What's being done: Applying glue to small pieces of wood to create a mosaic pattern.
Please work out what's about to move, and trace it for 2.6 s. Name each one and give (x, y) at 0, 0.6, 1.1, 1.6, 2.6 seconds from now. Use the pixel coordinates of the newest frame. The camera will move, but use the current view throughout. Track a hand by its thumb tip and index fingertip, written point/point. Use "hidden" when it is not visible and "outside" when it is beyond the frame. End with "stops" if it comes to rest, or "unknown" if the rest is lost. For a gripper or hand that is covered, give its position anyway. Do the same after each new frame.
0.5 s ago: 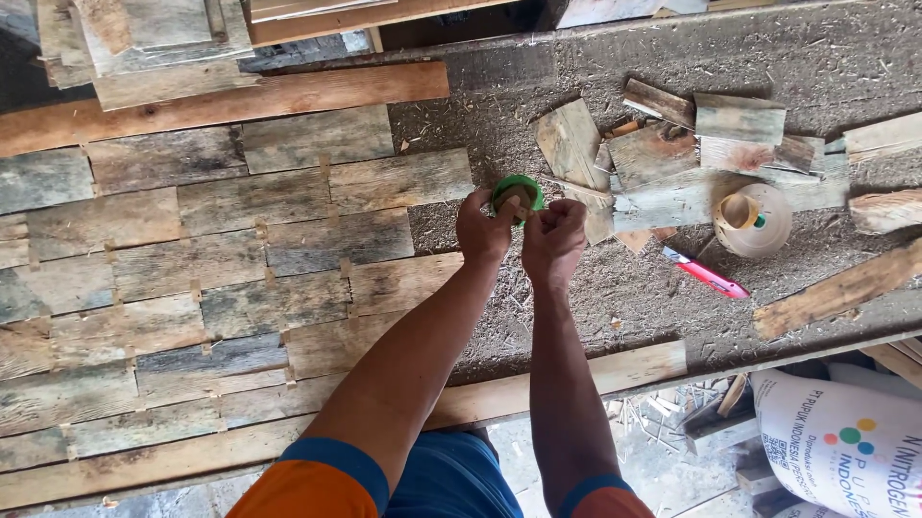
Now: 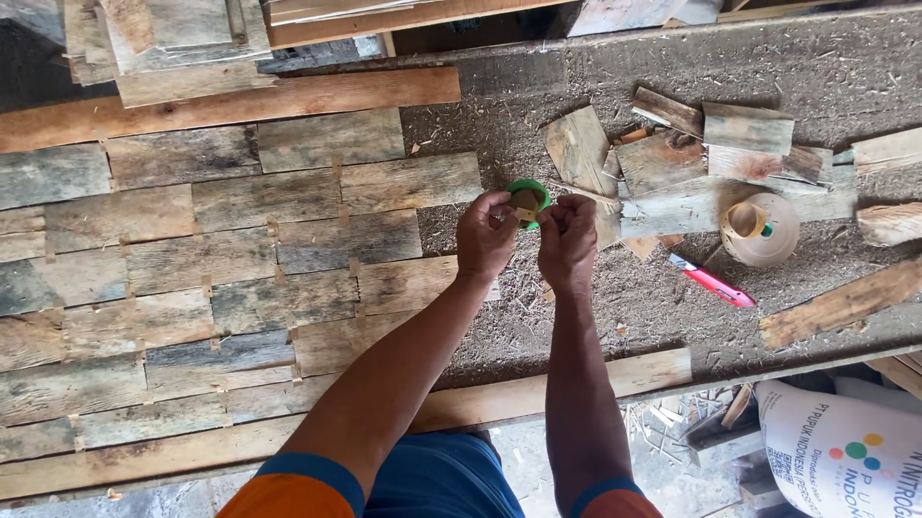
small strip of brown paper tape: (524, 214) (515, 209) (508, 212) (417, 253) (183, 209)
left hand: (519, 212)/(510, 196) (507, 209)/(490, 197) (498, 213)/(482, 202) (409, 257)/(392, 246) (213, 263)/(164, 232)
right hand: (544, 213)/(560, 202) (548, 239)/(524, 197) (539, 224)/(541, 207) (426, 256)/(429, 256) (180, 202)/(187, 200)

